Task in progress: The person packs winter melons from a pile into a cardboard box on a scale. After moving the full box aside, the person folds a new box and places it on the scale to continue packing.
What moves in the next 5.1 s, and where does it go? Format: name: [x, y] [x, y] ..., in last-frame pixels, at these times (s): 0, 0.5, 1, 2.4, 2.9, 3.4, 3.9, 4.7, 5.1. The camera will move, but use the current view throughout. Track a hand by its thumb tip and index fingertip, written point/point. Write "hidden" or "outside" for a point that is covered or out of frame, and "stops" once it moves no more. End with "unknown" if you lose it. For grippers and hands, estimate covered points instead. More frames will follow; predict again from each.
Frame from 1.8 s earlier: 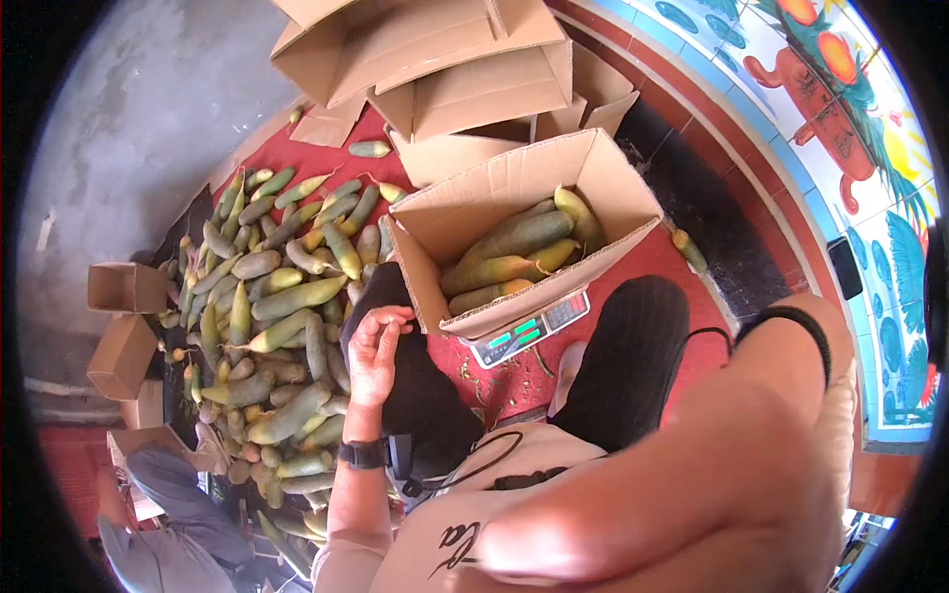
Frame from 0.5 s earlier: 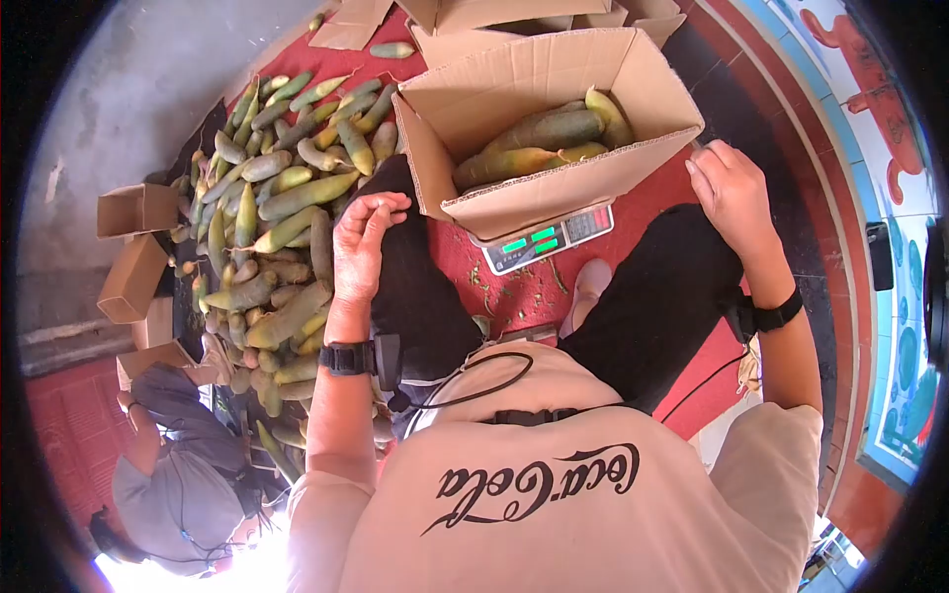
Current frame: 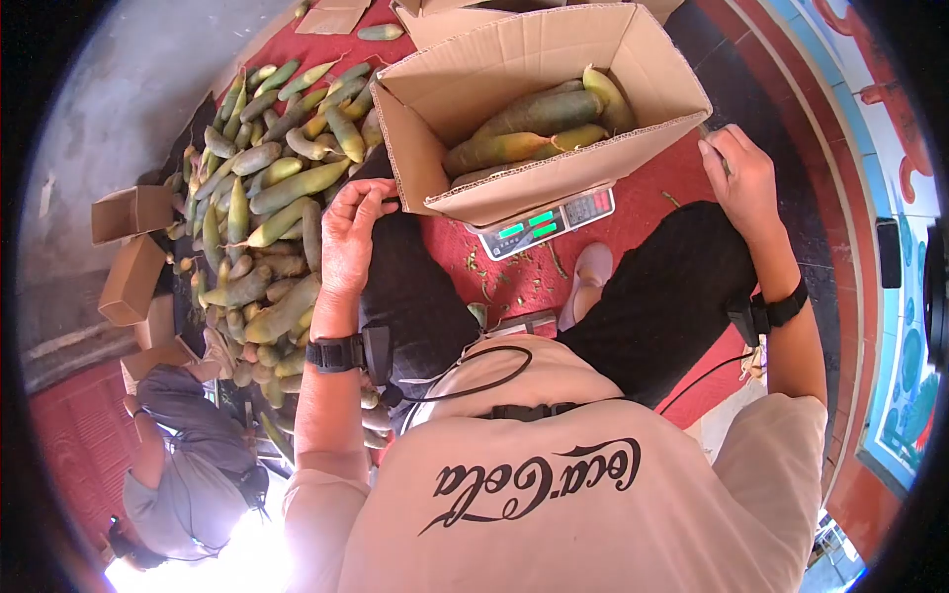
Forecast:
open cardboard box: [540, 114] [540, 114] [540, 114] [540, 114] [540, 114] [540, 114] [542, 109] [758, 218] [728, 299]
small curved pale melon: hidden hidden [336, 303] [324, 292] [418, 131] [749, 311] stops
left hand: [377, 189]/[390, 188] [309, 197]/[331, 193] [282, 303]/[293, 296] [309, 302]/[324, 299] [339, 187]/[372, 168] [371, 131]/[372, 131] [409, 144]/[405, 157] [702, 123]/[693, 126] [717, 162]/[702, 168]
right hand: [705, 146]/[713, 148] [713, 148]/[718, 149] [723, 149]/[724, 148] [697, 133]/[702, 136] [712, 142]/[718, 146] [739, 120]/[740, 124] [674, 78]/[679, 79] [815, 304]/[814, 310] [772, 370]/[772, 376]

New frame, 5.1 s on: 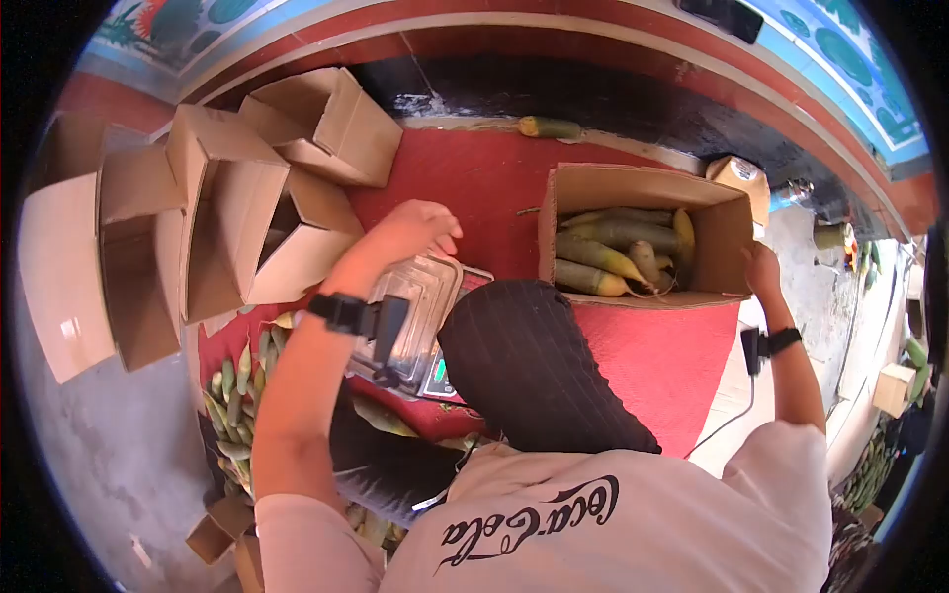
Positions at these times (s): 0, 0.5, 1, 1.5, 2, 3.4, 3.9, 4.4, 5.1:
open cardboard box: [645, 234] [625, 242] [625, 242] [613, 237] [670, 265] hidden hidden hidden hidden
open cardboard box: [62, 252] [62, 252] [62, 252] [62, 252] [62, 252] [62, 252] [67, 268] [55, 357] [219, 392]
left hand: [454, 225]/[453, 241] [257, 412]/[273, 411] [305, 463]/[306, 457] [301, 464]/[305, 460] [296, 457]/[305, 454] [308, 474]/[313, 477] [303, 475]/[308, 479] [306, 477]/[310, 480] [311, 471]/[316, 476]
right hand: [737, 249]/[745, 251] [661, 173]/[658, 147] [421, 169]/[426, 164] [518, 210]/[527, 199] [571, 247]/[575, 243] [271, 227]/[280, 207] [63, 229]/[64, 189] unknown

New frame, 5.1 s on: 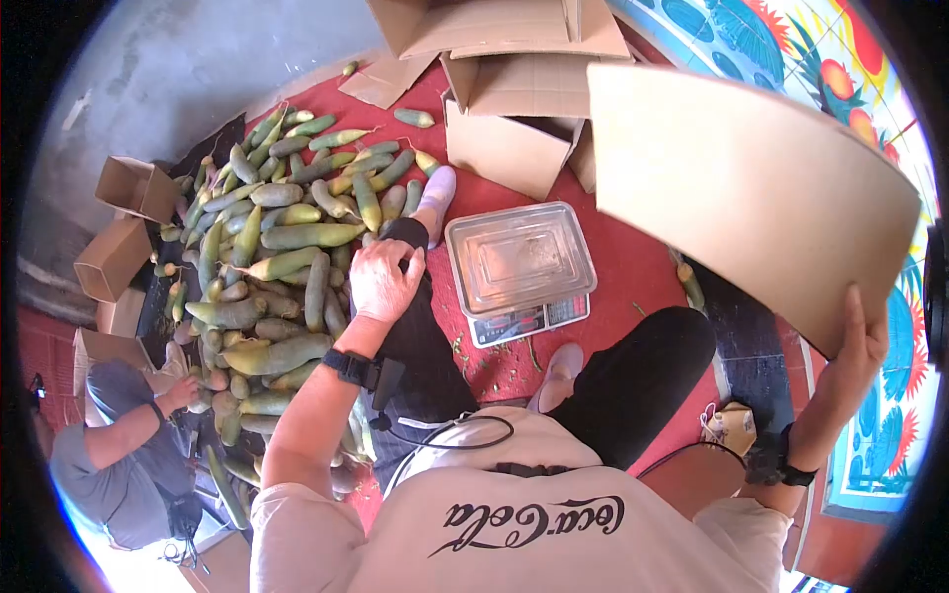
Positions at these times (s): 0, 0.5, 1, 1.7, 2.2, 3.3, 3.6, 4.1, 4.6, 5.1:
open cardboard box: [749, 193] [630, 242] [584, 213] [575, 208] [575, 209] [553, 203] stops
long green melon with yellow tip: [279, 354] [279, 354] [279, 354] [279, 354] [279, 354] [279, 354] [279, 354] [284, 357] [280, 353] [279, 310]
left hand: [421, 251]/[409, 260] [418, 250]/[409, 256] [419, 250]/[408, 259] [416, 250]/[407, 256] [422, 247]/[411, 255] [392, 243]/[390, 243] [274, 299]/[273, 302] [269, 353]/[261, 364] [263, 346]/[254, 358] [221, 316]/[230, 301]
right hand: [852, 291]/[854, 273] [689, 261]/[694, 245] [571, 225]/[570, 212] [604, 278]/[598, 233] [604, 259]/[611, 250] [605, 252]/[598, 213] [664, 265]/[667, 237] [661, 268]/[659, 245] [655, 266]/[651, 247] [606, 271]/[602, 247]

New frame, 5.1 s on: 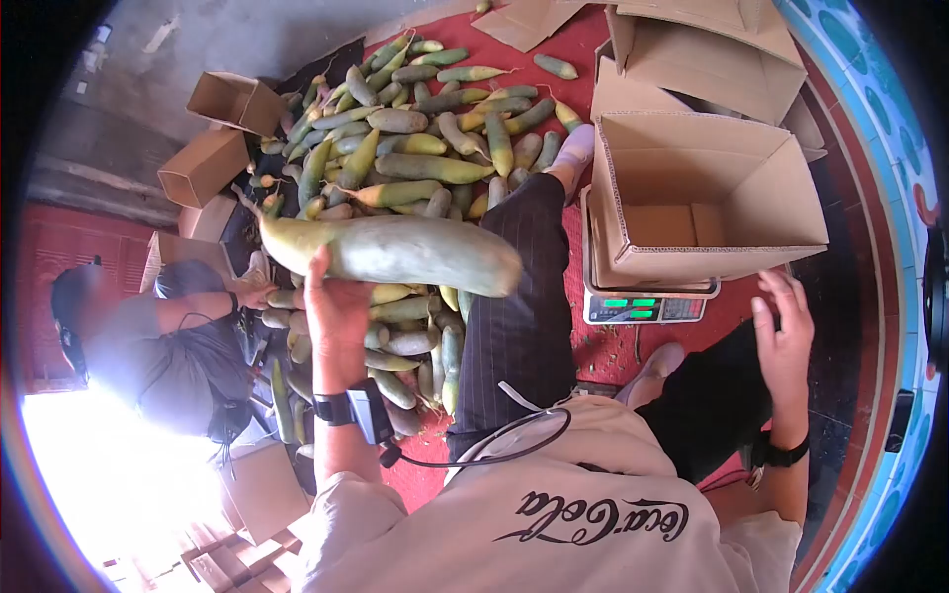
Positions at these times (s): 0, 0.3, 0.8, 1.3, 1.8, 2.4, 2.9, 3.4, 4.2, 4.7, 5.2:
long green melon with yellow tip: [393, 249] [548, 233] [747, 202] [698, 208] [687, 244] [668, 247] [668, 247] [668, 247] [668, 247] hidden hidden
curved green melon: [452, 363] [452, 363] [452, 363] [452, 363] [452, 363] [452, 363] [452, 363] [456, 364] [427, 231] [642, 287] [738, 213]
left hand: [323, 249]/[336, 231] [492, 207]/[504, 180] [637, 265]/[638, 202] [624, 262]/[627, 237] [623, 261]/[627, 237] [467, 184]/[475, 163] [447, 327]/[442, 317] [471, 347]/[459, 331] [324, 265]/[333, 236] [546, 201]/[572, 174] [540, 205]/[553, 202]
right hand: [762, 302]/[766, 275] [660, 363]/[679, 268] [820, 298]/[826, 237] [745, 224]/[741, 186] [712, 231]/[708, 221] [766, 265]/[765, 248] [800, 325]/[800, 315] [798, 321]/[796, 312] [781, 326]/[780, 313] [698, 325]/[719, 259] [770, 215]/[781, 188]

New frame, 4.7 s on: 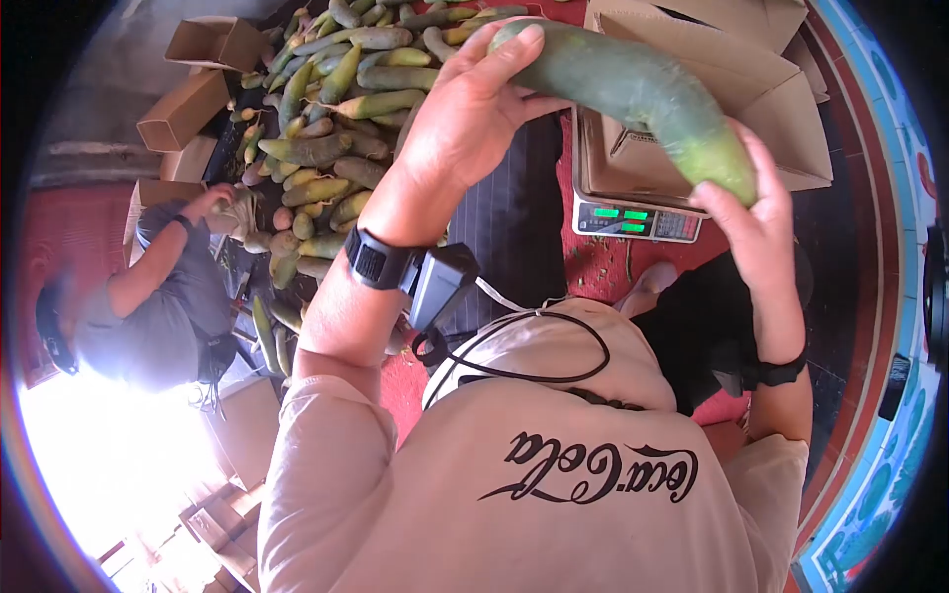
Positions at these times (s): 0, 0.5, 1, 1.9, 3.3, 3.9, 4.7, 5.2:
curved green melon: [630, 86] [739, 102] [689, 153] stops
thick grey-green melon with yellow tip: [387, 249] [387, 249] [387, 249] [387, 249] [401, 261] [401, 280] [395, 89] [664, 180]
left hand: [522, 31]/[551, 21] [522, 75]/[537, 79] [510, 73]/[526, 83] [186, 199]/[210, 181] [398, 251]/[381, 261] [383, 241]/[400, 248] [358, 108]/[393, 115] [644, 129]/[643, 134]
right hand: [700, 184]/[717, 123] [769, 118]/[780, 98] [725, 137]/[722, 130] [811, 194]/[810, 182] [790, 201]/[790, 193] [785, 199]/[785, 189] [785, 176]/[786, 159] [740, 199]/[752, 129]

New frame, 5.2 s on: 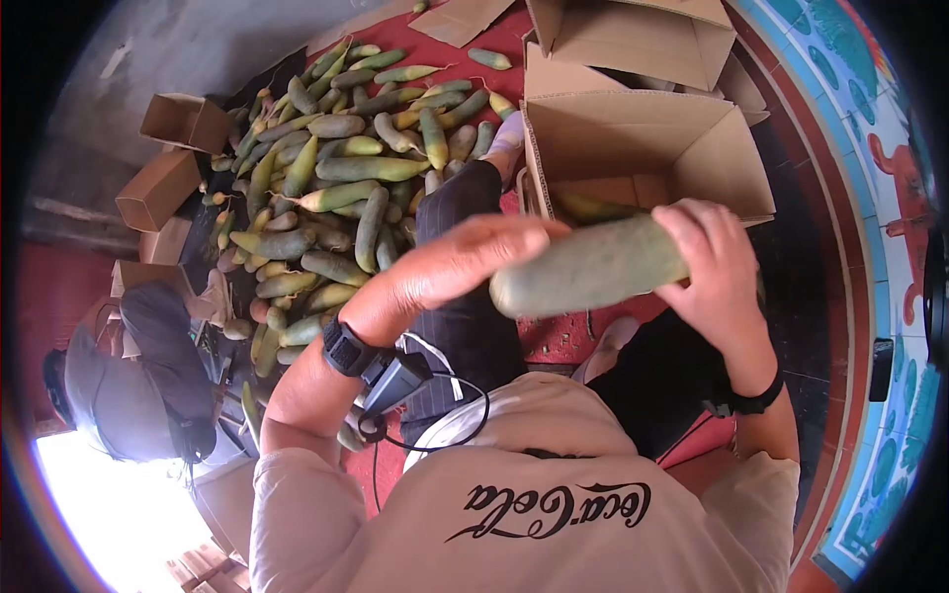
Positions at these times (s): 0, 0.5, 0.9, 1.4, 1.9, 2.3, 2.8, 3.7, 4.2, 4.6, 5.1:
thick grey-green melon with yellow tip: [593, 264] [673, 181] [600, 194] stops
slender curved grey-green melon: [369, 228] [369, 228] [369, 228] [369, 228] [369, 228] [372, 222] [381, 231] [511, 216] [703, 169] [677, 178] [646, 165]
left hand: [546, 250]/[561, 235] [529, 223]/[536, 179] [530, 232]/[542, 179] [405, 164]/[421, 148] [297, 213]/[308, 209] [360, 221]/[358, 220] [385, 255]/[364, 237] [499, 218]/[509, 187] [512, 234]/[516, 199] [521, 250]/[530, 220] [519, 242]/[534, 217]
right hand: [665, 272]/[664, 210] [707, 200]/[706, 162] [673, 180]/[666, 169] [723, 222]/[724, 204] [749, 245]/[751, 229] [747, 247]/[747, 233] [740, 246]/[740, 231] [624, 320]/[643, 252] [736, 217]/[742, 192] [687, 180]/[701, 168] [654, 167]/[662, 156]

